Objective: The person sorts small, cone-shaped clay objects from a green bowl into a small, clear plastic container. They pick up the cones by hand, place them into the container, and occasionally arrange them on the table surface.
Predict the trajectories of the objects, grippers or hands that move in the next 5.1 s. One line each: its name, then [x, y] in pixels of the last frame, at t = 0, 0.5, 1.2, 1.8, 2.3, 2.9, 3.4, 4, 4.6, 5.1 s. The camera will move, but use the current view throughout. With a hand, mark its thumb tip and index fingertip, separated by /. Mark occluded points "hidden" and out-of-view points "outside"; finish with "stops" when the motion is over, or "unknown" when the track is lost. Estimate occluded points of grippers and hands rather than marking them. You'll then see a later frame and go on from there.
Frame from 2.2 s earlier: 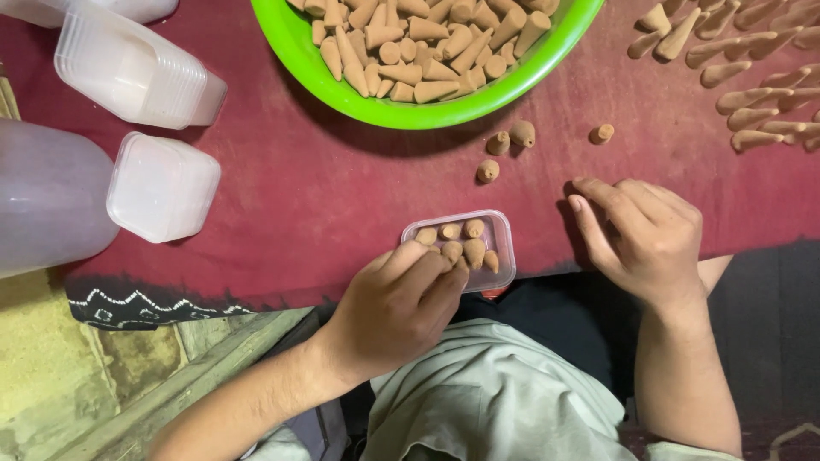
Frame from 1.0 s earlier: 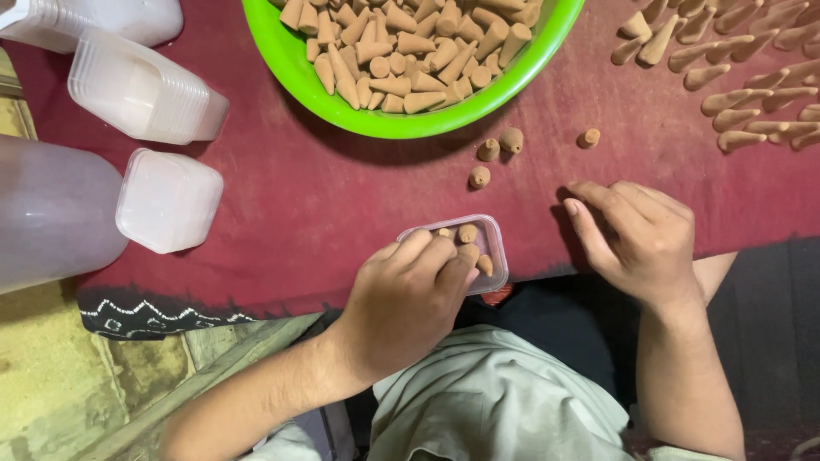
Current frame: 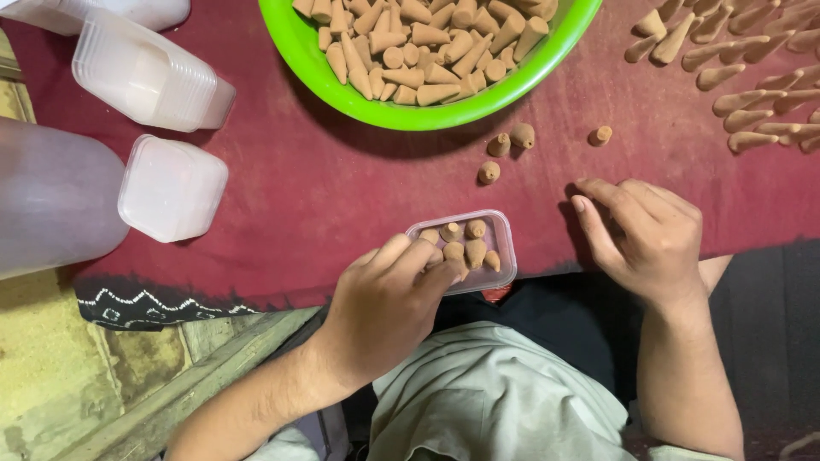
left hand: [437, 257]/[448, 276] [437, 265]/[446, 283] [423, 270]/[437, 279] [440, 250]/[422, 261] [446, 252]/[425, 275] [457, 256]/[442, 260] [397, 213]/[385, 218] [375, 152]/[367, 160] [352, 116]/[349, 121] [376, 133]/[367, 126]
right hand: [578, 191]/[582, 186] [576, 193]/[577, 188] [576, 191]/[580, 185] [576, 191]/[578, 186] [577, 192]/[580, 184] [574, 191]/[578, 184] [575, 190]/[579, 184] [575, 190]/[575, 181] [580, 191]/[577, 180] [620, 171]/[621, 159]

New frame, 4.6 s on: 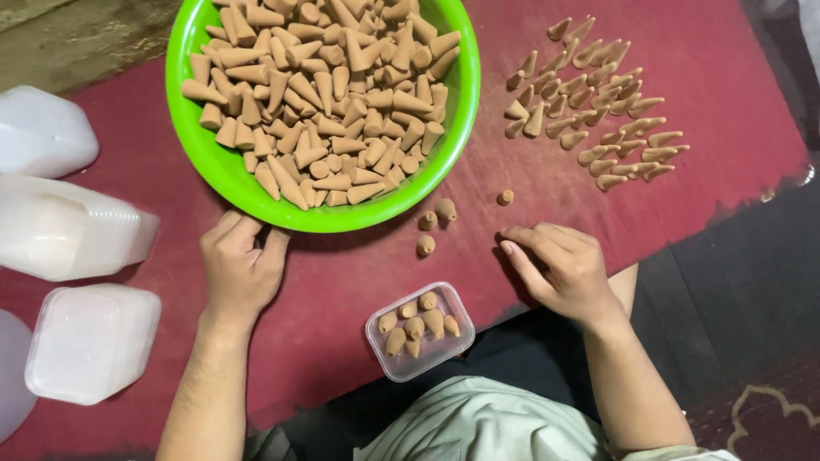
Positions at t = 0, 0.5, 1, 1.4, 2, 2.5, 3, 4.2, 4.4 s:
wide tan clay cone: [446, 209] [446, 209] [446, 209] [446, 209] [444, 211] [486, 289] [421, 316] stops
left hand: [287, 217]/[283, 222] [313, 227]/[303, 223] [322, 233]/[307, 226] [323, 231]/[309, 223] [325, 231]/[306, 226] [334, 231]/[302, 255] [336, 232]/[310, 250] [313, 226]/[292, 243] [291, 228]/[278, 248]
right hand: [503, 243]/[498, 235] [528, 220]/[525, 211] [513, 213]/[519, 184] [502, 209]/[506, 181] [449, 216]/[445, 205] [484, 294]/[487, 272] [437, 327]/[433, 318] [469, 275]/[459, 268] [470, 266]/[457, 255]

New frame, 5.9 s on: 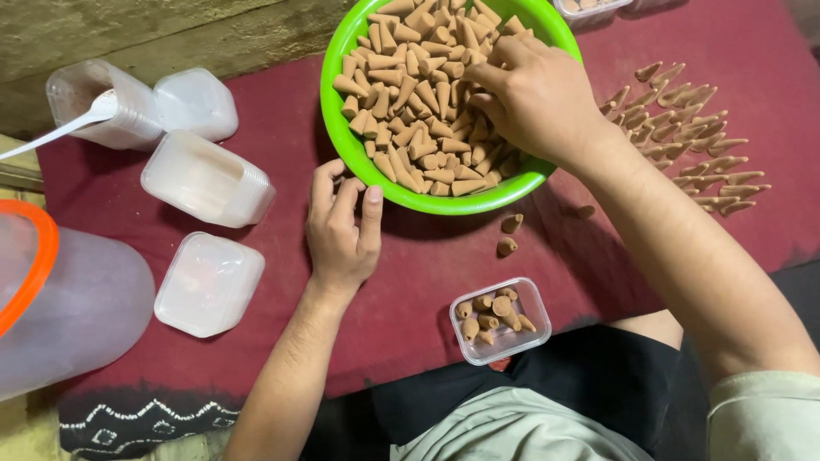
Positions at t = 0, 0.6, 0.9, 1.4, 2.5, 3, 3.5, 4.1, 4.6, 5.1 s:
long tan clay cone: hidden hidden hidden hidden hidden hidden hidden [454, 141] [521, 226] [524, 336]
left hand: [372, 192]/[370, 194] [376, 192]/[370, 197] [373, 192]/[369, 200] [371, 186]/[366, 187] [355, 179]/[366, 177] [357, 184]/[368, 187] [358, 180]/[371, 186] [360, 183]/[370, 183] [365, 181]/[368, 177] [378, 192]/[388, 198]
right hand: [474, 98]/[472, 73] [440, 106]/[435, 37] [379, 135]/[351, 57] [442, 130]/[437, 112] [426, 163]/[405, 154] [436, 152]/[394, 150] [443, 167]/[408, 164] [467, 124]/[438, 118] [536, 243]/[542, 218] [533, 351]/[528, 344]

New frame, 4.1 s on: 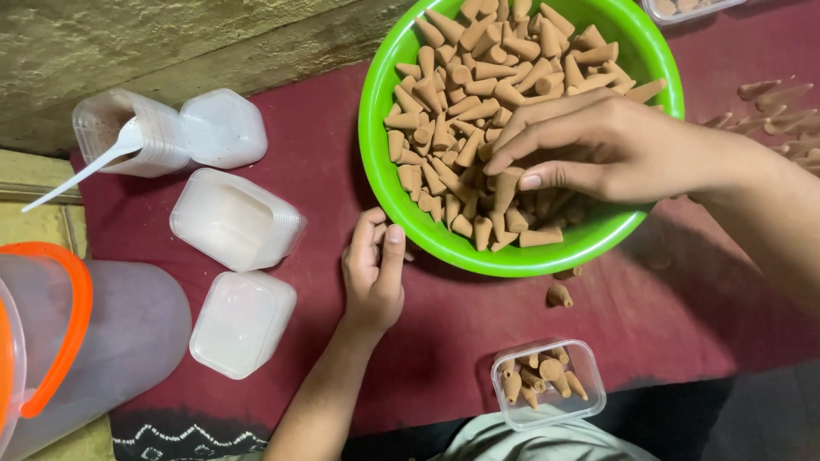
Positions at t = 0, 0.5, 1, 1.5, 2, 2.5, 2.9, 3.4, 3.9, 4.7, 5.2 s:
long tan clay cone: [505, 191] [581, 305] [570, 411] [531, 381] stops
left hand: [394, 231]/[405, 224] [400, 232]/[404, 219] [415, 240]/[424, 240] [418, 244]/[427, 240] [421, 245]/[430, 245] [419, 244]/[428, 243] [418, 247]/[419, 256] [412, 239]/[408, 240] [409, 247]/[397, 239] [561, 209]/[571, 112] [568, 179]/[585, 109]
right hand: [524, 187]/[488, 174] [602, 345]/[612, 319] [583, 444]/[579, 438] [532, 399]/[537, 404] [534, 399]/[534, 406] [551, 402]/[542, 401] [668, 309]/[665, 306] [662, 296]/[662, 287] [657, 290]/[652, 277] [661, 300]/[657, 285] [660, 302]/[657, 285]

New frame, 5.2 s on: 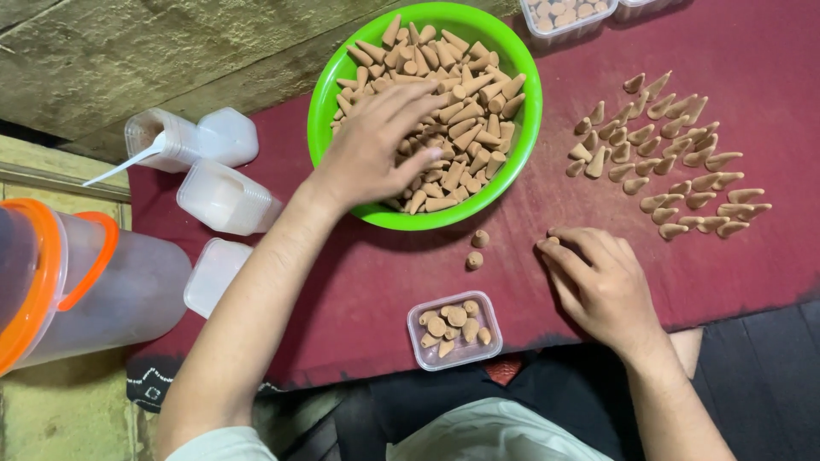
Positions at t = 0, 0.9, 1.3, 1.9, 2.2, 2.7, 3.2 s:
left hand: [443, 150]/[449, 98] [390, 146]/[400, 123] [478, 167]/[510, 140] [475, 150]/[486, 120] [487, 145]/[488, 122] [491, 160]/[517, 110] [462, 150]/[459, 136]

